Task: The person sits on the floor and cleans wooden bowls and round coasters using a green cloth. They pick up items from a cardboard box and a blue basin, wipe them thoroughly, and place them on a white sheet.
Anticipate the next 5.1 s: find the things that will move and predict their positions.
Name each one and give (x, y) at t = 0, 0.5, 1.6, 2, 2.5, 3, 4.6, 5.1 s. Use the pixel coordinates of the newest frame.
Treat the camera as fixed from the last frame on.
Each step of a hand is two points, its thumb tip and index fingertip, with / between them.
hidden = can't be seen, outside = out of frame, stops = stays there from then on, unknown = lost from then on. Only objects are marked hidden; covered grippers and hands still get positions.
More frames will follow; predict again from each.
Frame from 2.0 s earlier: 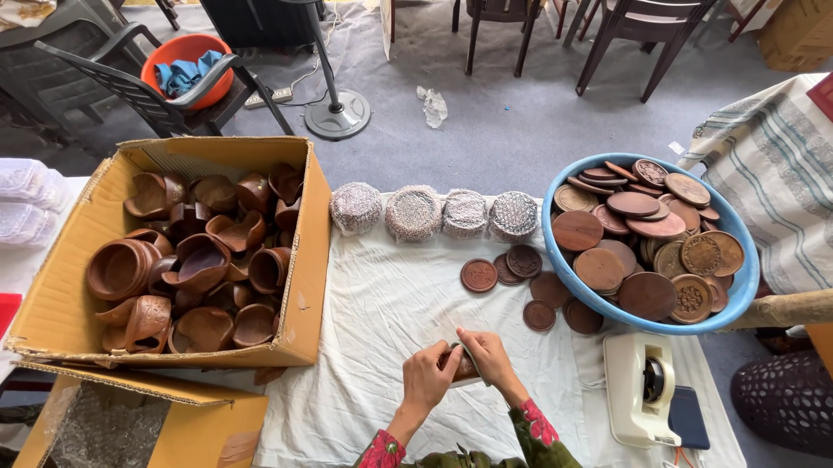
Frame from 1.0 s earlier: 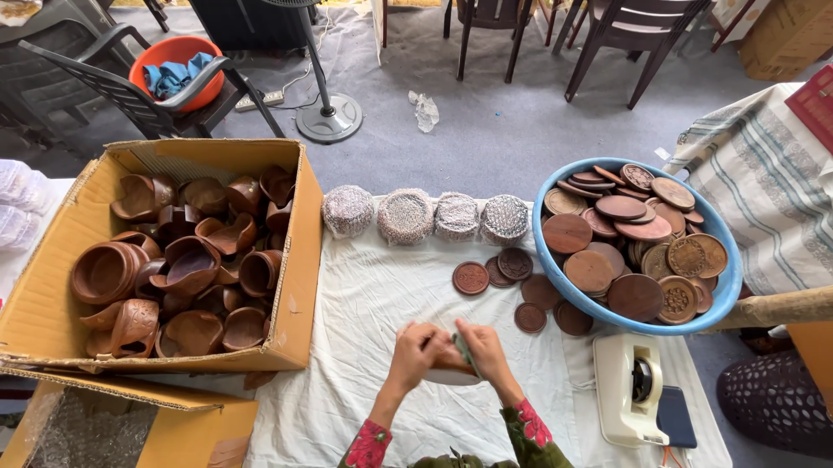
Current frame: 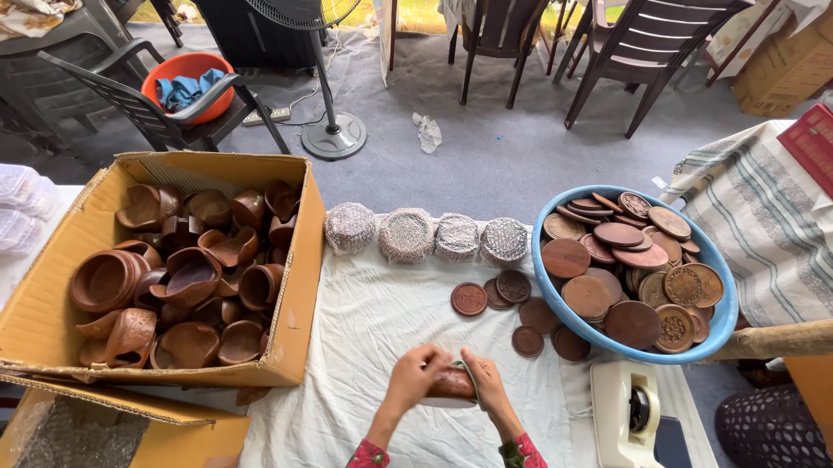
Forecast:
round wooden bowl-shaped coaster holder: (450, 386) (450, 380) (451, 372) (442, 366) (447, 384) (454, 364) (457, 357) (465, 361)
light green cloth: (467, 373) (477, 376) (484, 381) (458, 396) (470, 381) (469, 373) hidden (449, 380)
left hand: (447, 355)/(444, 360) (431, 347)/(430, 372) (415, 341)/(434, 338) (428, 361)/(428, 346) (459, 423)/(450, 357) (431, 349)/(422, 340) (486, 354)/(496, 343) (475, 396)/(491, 379)
right hand: (470, 349)/(458, 368) (478, 348)/(466, 369) (491, 344)/(468, 349) (475, 362)/(454, 374) (470, 348)/(454, 361) (462, 354)/(458, 361) (462, 419)/(461, 407) (444, 401)/(453, 393)

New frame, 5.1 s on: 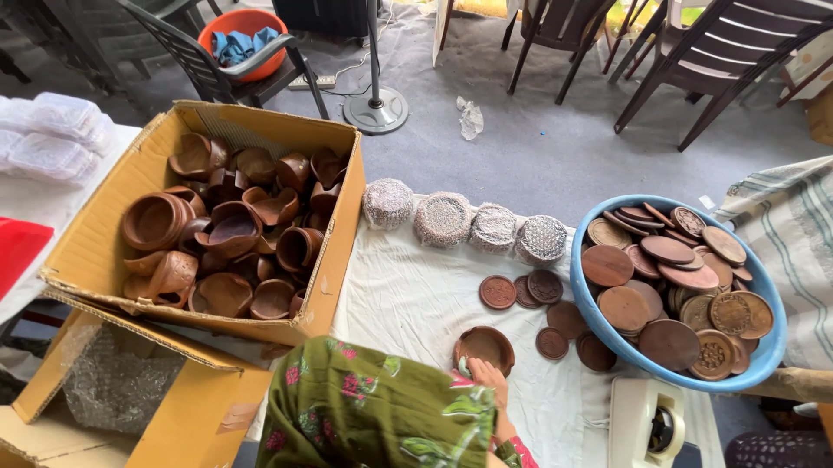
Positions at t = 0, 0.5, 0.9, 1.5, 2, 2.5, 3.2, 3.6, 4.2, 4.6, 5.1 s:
round wooden bowl-shaped coaster holder: (483, 352) (477, 351) (486, 351) (453, 366) (465, 361) (473, 374) (467, 356) (464, 347) (442, 343) (455, 344) (457, 349)
light green cloth: (465, 369) (459, 368) (473, 371) (480, 370) (476, 395) (512, 388) (463, 323) (487, 355) (458, 364) (457, 349) (457, 383)
right hand: (457, 389)/(467, 382) (449, 370)/(461, 364) (464, 365)/(470, 361) (481, 346)/(466, 353) (495, 355)/(472, 356) (511, 334)/(492, 341) (450, 344)/(451, 321) (497, 324)/(477, 318) (454, 361)/(457, 352) (455, 362)/(449, 348) (467, 359)/(464, 350)

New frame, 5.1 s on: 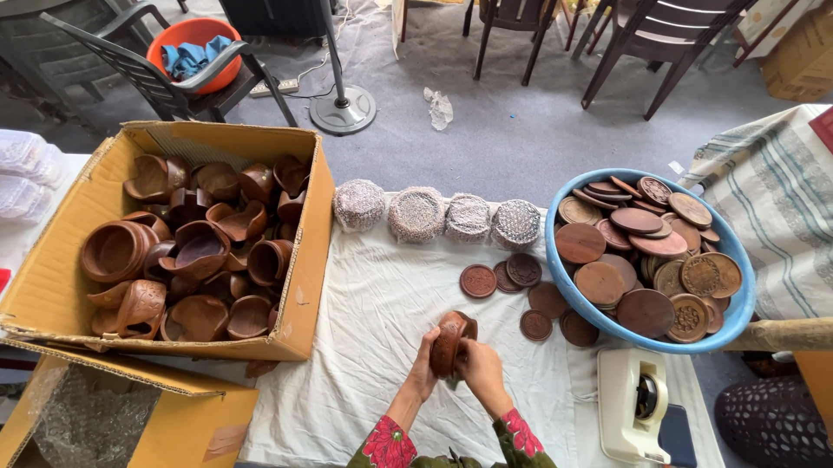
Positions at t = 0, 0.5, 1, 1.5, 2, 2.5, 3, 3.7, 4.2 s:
round wooden bowl-shaped coaster holder: (452, 343) (455, 350) (451, 333) (425, 331) (418, 320) (414, 317) stops
light green cloth: (454, 377) (487, 349) (448, 362) (496, 353) (507, 370) (507, 379) (484, 380) (463, 368) (463, 368)
left hand: (430, 328)/(457, 330) (450, 343)/(454, 327) (428, 341)/(451, 338) (411, 328)/(416, 330) (437, 354)/(405, 298) (440, 338)/(404, 292) (468, 366)/(471, 357) (448, 371)/(441, 353) (435, 368)/(437, 362)
right hand: (462, 353)/(458, 344) (489, 337)/(473, 331) (460, 341)/(460, 342) (514, 336)/(502, 332) (524, 353)/(515, 346) (523, 360)/(513, 356) (522, 366)/(488, 364) (514, 371)/(517, 355) (479, 301)/(492, 278)

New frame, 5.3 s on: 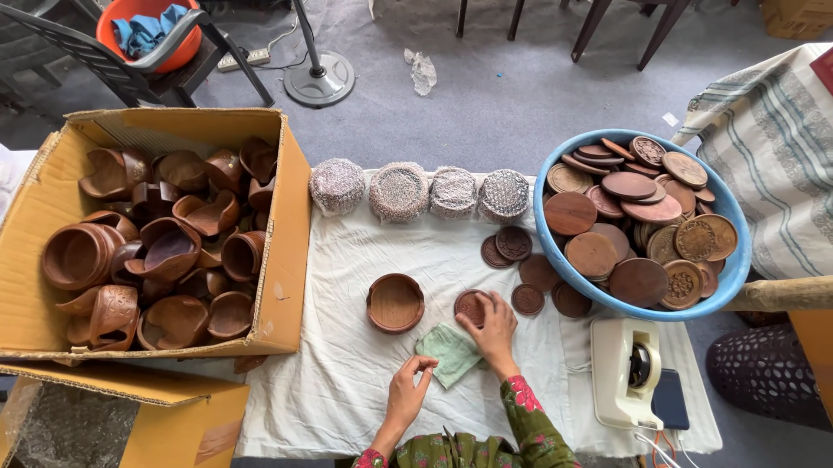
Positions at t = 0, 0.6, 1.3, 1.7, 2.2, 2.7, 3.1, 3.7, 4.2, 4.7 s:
dark carved wooden coaster: (513, 243) (510, 246) (470, 307) (471, 308) (472, 305) (471, 305) (471, 305) hidden hidden hidden
brown wooden coaster with carved face and plain back: (539, 272) (539, 272) (539, 272) (539, 272) (539, 272) (534, 268) (527, 270) (476, 309) stops
small rimmed wooden coaster: (527, 299) (527, 299) (527, 299) (527, 299) (527, 299) (527, 299) (527, 299) (527, 299) (511, 310) (515, 296)
left hand: (430, 368)/(434, 363) (433, 369)/(437, 364) (437, 372)/(442, 367) (434, 372)/(438, 368) (434, 372)/(438, 367) (434, 368)/(437, 364) (433, 365)/(436, 361) (478, 336)/(453, 291) (481, 332)/(469, 281) (479, 329)/(482, 273)
right hand: (462, 317)/(483, 292) (498, 263)/(507, 246) (472, 332)/(472, 320) (457, 327)/(475, 285) (460, 324)/(479, 283) (504, 266)/(528, 248) (504, 277)/(515, 253) (496, 297)/(486, 281) (499, 318)/(509, 294) (502, 308)/(520, 278)

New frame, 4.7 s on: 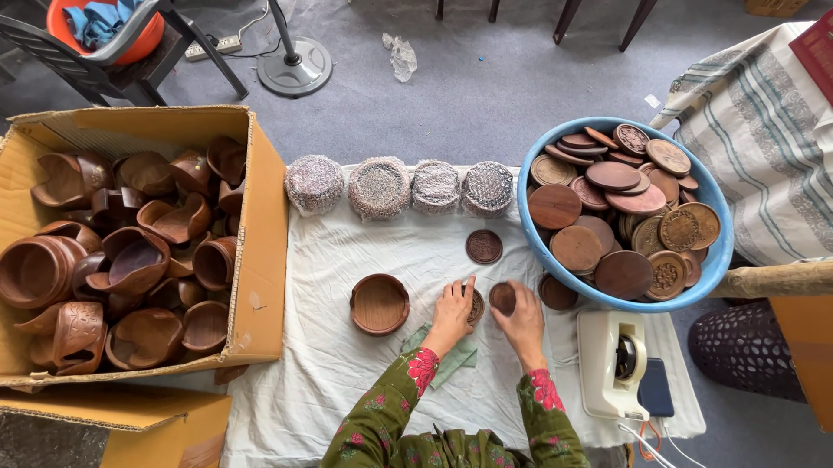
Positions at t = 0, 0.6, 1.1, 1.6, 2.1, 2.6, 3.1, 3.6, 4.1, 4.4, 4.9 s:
small rimmed wooden coaster: (504, 299) (505, 280) (505, 280) (508, 281) (534, 256) (561, 231) stops
plain dark brown wooden coaster: (557, 291) (554, 289) (519, 277) (510, 278) (580, 235) (556, 205) stops
small rimmed wooden coaster: (483, 246) (483, 246) (483, 246) (483, 246) (483, 246) (483, 246) (484, 244) (435, 232) (443, 242) (492, 235) (598, 221)
left hand: (469, 331)/(470, 274) (470, 331)/(469, 274) (470, 331)/(469, 274) (471, 333)/(468, 279) (470, 332)/(467, 281) (471, 333)/(468, 280) (471, 332)/(468, 279) (470, 330)/(466, 283) (471, 328)/(468, 290) (471, 333)/(471, 278) (465, 336)/(446, 296)
right hand: (491, 310)/(509, 279) (534, 292)/(551, 281) (512, 295)/(515, 288) (497, 288)/(523, 264) (553, 242)/(602, 231) (538, 253)/(554, 240) (486, 269)/(489, 252) (452, 255)/(441, 231) (446, 251)/(446, 249) (531, 218)/(538, 218) (548, 253)/(553, 245)

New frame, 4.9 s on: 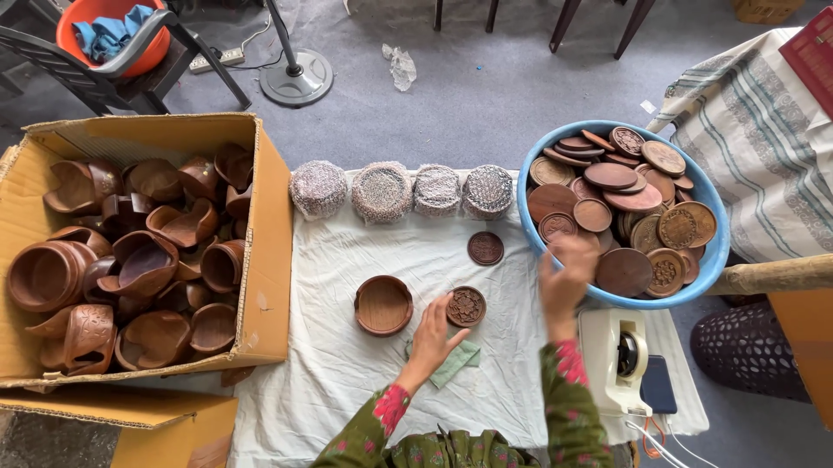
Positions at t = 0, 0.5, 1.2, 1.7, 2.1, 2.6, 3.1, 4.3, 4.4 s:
light green cloth: (454, 360) (454, 360) (511, 349) (521, 342) (481, 338) (450, 299) (448, 322) (468, 326) (472, 323)
brown wooden coaster with carved face and plain back: (465, 307) (465, 307) (469, 309) (469, 312) (431, 311) (437, 321) (439, 329) (433, 331) (431, 326)
left hand: (468, 332)/(448, 293) (447, 353)/(439, 341) (472, 321)/(469, 303) (475, 338)/(453, 291) (444, 337)/(426, 300) (415, 308)/(445, 300) (426, 310)/(458, 309) (416, 315)/(429, 314) (417, 320)/(424, 315)
right hand: (548, 248)/(553, 240) (473, 333)/(474, 325) (529, 334)/(500, 313) (543, 330)/(515, 311) (496, 312)/(480, 308) (469, 317)/(468, 303) (452, 333)/(443, 318) (494, 320)/(481, 314) (489, 321)/(485, 309)

